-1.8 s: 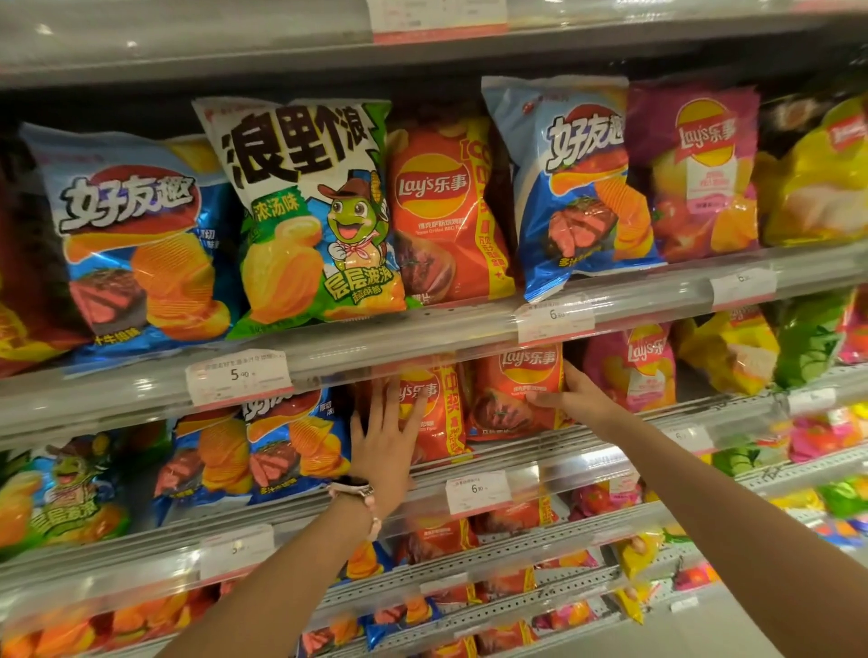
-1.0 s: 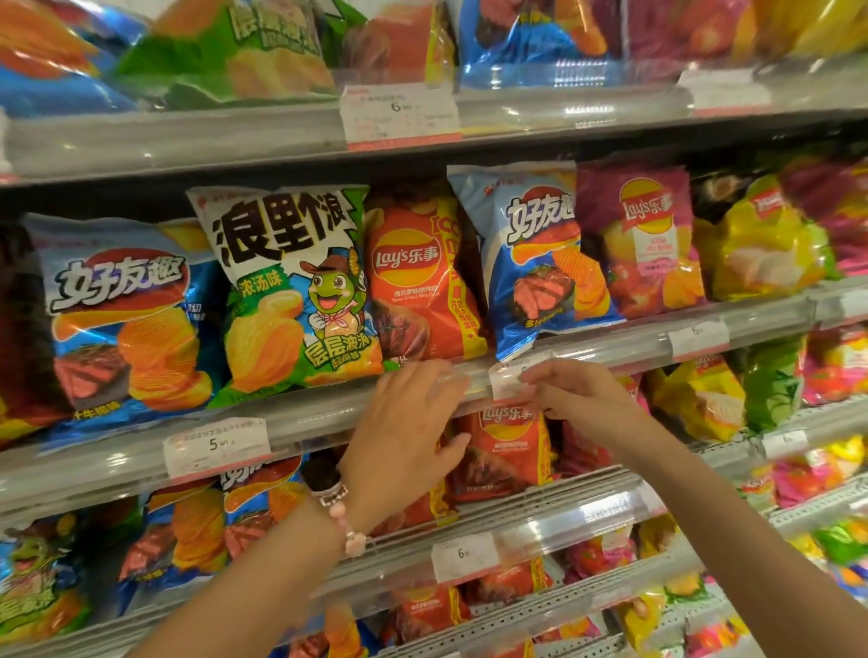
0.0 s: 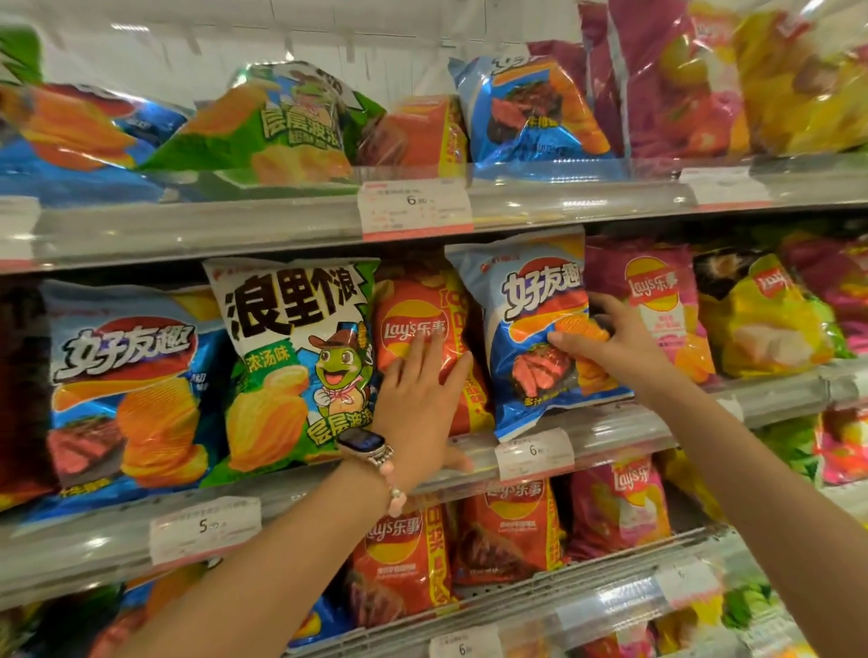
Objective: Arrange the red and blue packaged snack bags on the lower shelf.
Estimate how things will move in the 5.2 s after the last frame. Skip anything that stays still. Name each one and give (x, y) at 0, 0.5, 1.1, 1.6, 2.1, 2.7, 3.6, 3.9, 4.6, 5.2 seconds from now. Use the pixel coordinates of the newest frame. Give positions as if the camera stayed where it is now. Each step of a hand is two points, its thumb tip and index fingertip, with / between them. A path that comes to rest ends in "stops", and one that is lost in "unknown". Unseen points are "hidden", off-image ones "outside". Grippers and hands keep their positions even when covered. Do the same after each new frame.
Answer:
blue steak-flavor chip bag: (540, 328) (514, 341) (484, 336) (306, 351) (305, 366) stops
green and white cartoon chip bag: (292, 364) (306, 359) (275, 353) (96, 387) (62, 418) outside (98, 427) (150, 406) (33, 388) (52, 399)
red Lay's chip bag: (20, 400) (20, 400) (20, 400) (20, 400) (20, 400) (20, 400) outside outside outside outside
left hand: (476, 451)/(471, 335) (377, 427)/(274, 316) (316, 419)/(217, 289) (124, 474)/outside (32, 554)/outside outside outside outside outside outside
right hand: (549, 333)/(571, 295) (523, 340)/(543, 306) (480, 334)/(520, 298) (297, 336)/(359, 306) (298, 382)/(331, 377) outside/(36, 372) outside/(104, 358) (24, 448)/(172, 340) outside outside/(3, 346)

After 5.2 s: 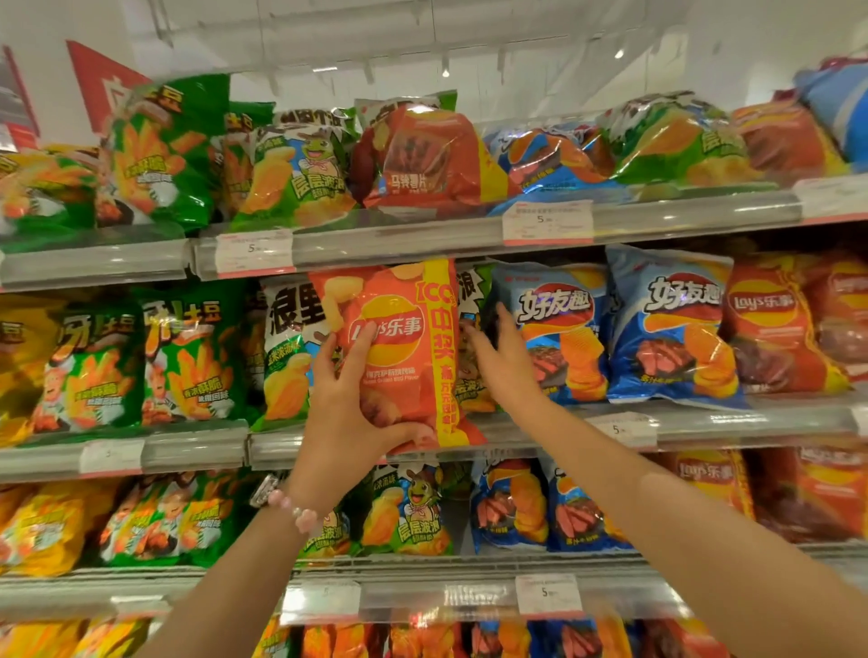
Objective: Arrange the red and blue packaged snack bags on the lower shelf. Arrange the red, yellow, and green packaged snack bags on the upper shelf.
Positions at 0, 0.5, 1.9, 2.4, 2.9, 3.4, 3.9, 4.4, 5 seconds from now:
green and white cartoon chip bag: (473, 339) (439, 345) stops
red Lay's chip bag: (396, 355) (545, 376) outside (856, 314) outside stops
blue steak-flavor chip bag: (838, 109) (838, 109) (838, 109) (838, 109) (838, 109) (838, 109) outside outside outside
green and white cartoon chip bag: (674, 145) (674, 145) (674, 145) (674, 145) (674, 145) (674, 145) (674, 145) (697, 137) (667, 125)
left hand: (435, 432)/(377, 317) (606, 474)/(533, 340) (821, 422)/(797, 317) (822, 422)/(799, 316) (860, 369)/(824, 300) (835, 229)/(844, 153) (825, 223)/(831, 168) (786, 140)/(740, 79) (744, 136)/(687, 89)
right hand: (463, 325)/(497, 297) (540, 386)/(591, 321) outside outside outside outside outside outside (840, 118)/outside

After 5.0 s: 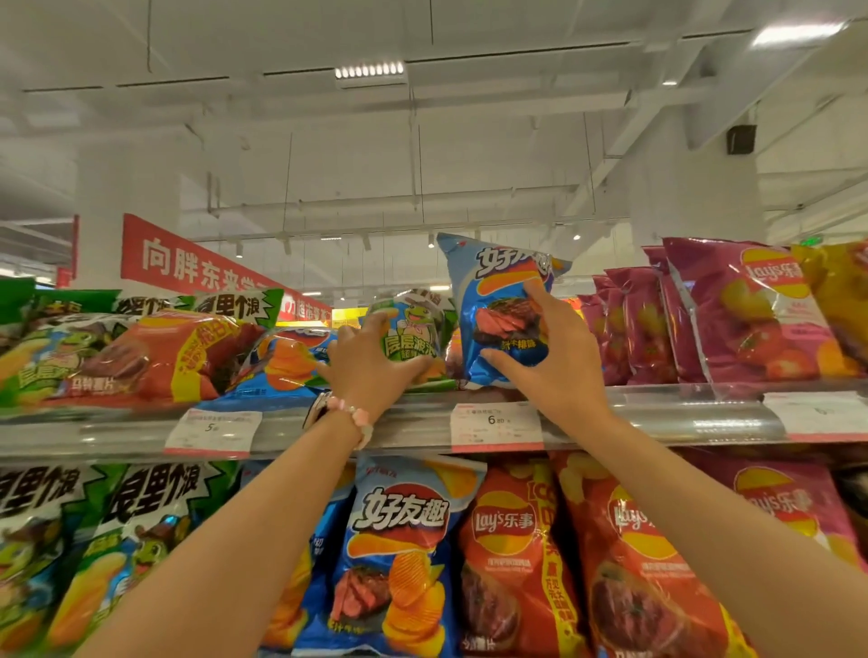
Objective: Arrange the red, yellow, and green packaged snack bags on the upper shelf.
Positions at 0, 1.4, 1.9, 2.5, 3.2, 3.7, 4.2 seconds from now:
blue steak-flavor chip bag: (502, 307) (382, 357) (406, 358) stops
green and white cartoon chip bag: (410, 332) (216, 285) (234, 275) (294, 262) (262, 305) (269, 353) (229, 336)
red Lay's chip bag: (163, 357) (163, 357) (163, 357) (203, 361) (101, 291) (102, 305) (236, 303)
left hand: (434, 354)/(390, 311) (126, 337)/(101, 269) (88, 356)/(70, 273) (144, 385)/(132, 332) (26, 339)/outside (28, 360)/outside (169, 360)/(143, 298)
right hand: (483, 350)/(525, 283) (300, 330)/(365, 294) (118, 315)/(200, 263) (193, 280)/(242, 262) (160, 315)/(217, 294) (178, 356)/(203, 364) (200, 296)/(203, 315)

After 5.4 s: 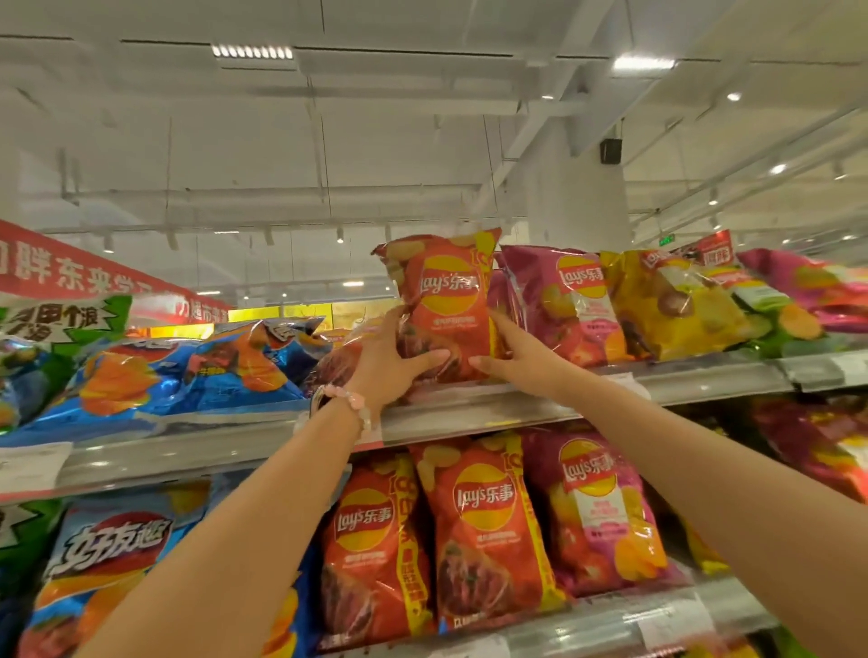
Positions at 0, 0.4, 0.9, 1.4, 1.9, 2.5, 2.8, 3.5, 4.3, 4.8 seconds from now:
red Lay's chip bag: (445, 301) (443, 334) stops
yellow Lay's chip bag: (674, 304) (674, 304) (674, 304) (674, 304) (678, 300) (683, 285) (698, 265) (777, 272) (771, 257) (729, 244)
pink Lay's chip bag: (807, 288) (807, 288) (807, 288) (807, 288) (807, 288) (807, 288) (807, 288) (811, 293) (807, 246) (662, 288)
left hand: (449, 351)/(415, 304) (444, 349)/(417, 323) (452, 350)/(417, 319) (624, 313)/(585, 273) (704, 304)/(637, 281) (723, 272)/(646, 269) (726, 268)/(667, 257) (841, 272)/(732, 259) (834, 263)/(732, 248) (788, 247)/(697, 233)
right hand: (466, 361)/(476, 310) (464, 353)/(480, 337) (476, 358)/(486, 322) (666, 294)/(672, 243) (704, 327)/(712, 267) (705, 322)/(718, 273) (722, 307)/(738, 253) (833, 327)/(832, 272) (842, 268)/(843, 233) (702, 323)/(698, 290)

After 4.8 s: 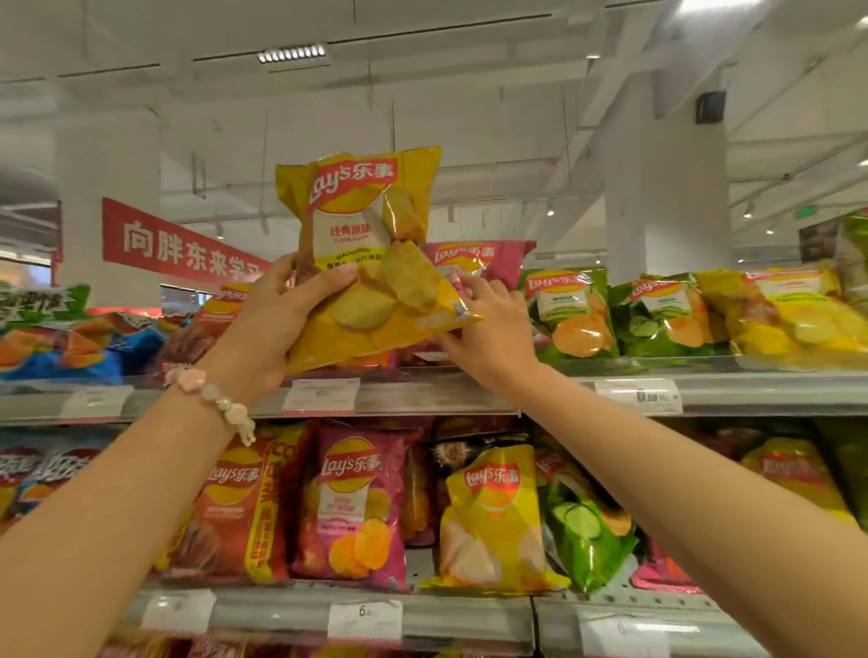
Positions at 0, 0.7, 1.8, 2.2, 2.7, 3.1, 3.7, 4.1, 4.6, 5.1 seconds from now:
yellow Lay's chip bag: (366, 258) (413, 287) (844, 277) (831, 286) (799, 271) (728, 245) (598, 283) (603, 291) (718, 266) outside
pink Lay's chip bag: (472, 292) (494, 305) (437, 308) stops
green Lay's cucumber chip bag: (852, 265) (852, 265) (852, 265) outside outside outside (679, 290) (675, 303) (681, 302) (687, 300)
left hand: (352, 267)/(341, 246) (398, 302)/(390, 275) outside/(766, 261) outside/(753, 272) outside/(726, 257) (787, 326)/(677, 234) (656, 360)/(542, 263) (656, 369)/(550, 274) (782, 342)/(663, 254) outside/(782, 253)
right hand: (434, 335)/(449, 299) (479, 302)/(484, 272) outside outside outside outside (690, 298)/(703, 262) (669, 320)/(677, 284) (757, 247)/(735, 235) outside

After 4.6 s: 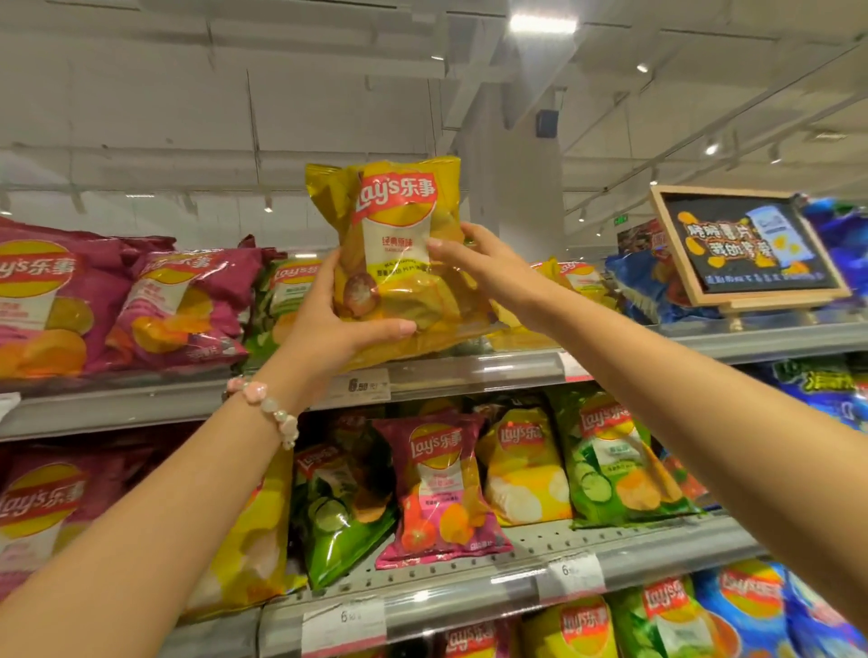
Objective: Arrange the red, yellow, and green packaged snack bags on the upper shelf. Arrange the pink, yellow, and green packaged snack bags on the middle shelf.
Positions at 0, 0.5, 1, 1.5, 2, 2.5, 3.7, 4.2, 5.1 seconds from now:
yellow Lay's chip bag: (403, 258) (550, 208) (601, 249) (597, 283) (596, 285) (608, 284) stops
green Lay's cucumber chip bag: (617, 454) (617, 454) (617, 454) (617, 454) (617, 454) (617, 454) (596, 449) (567, 447) (501, 458)
pink Lay's chip bag: (438, 488) (438, 488) (438, 488) (438, 488) (438, 488) (438, 488) (438, 488) (442, 480) (342, 487)
left hand: (423, 329)/(363, 245) (534, 341)/(473, 248) (567, 359)/(512, 289) (556, 357)/(510, 291) (561, 356)/(510, 298) (604, 430)/(578, 376) (607, 578)/(565, 522) (502, 520)/(426, 453) (393, 535)/(317, 457)
right hand: (423, 240)/(434, 230) (561, 212)/(589, 185) (605, 248)/(620, 219) (608, 276)/(609, 269) (619, 280)/(639, 256) (661, 361)/(656, 330) (617, 479)/(630, 413) (585, 475)/(596, 407) (518, 485)/(532, 413)

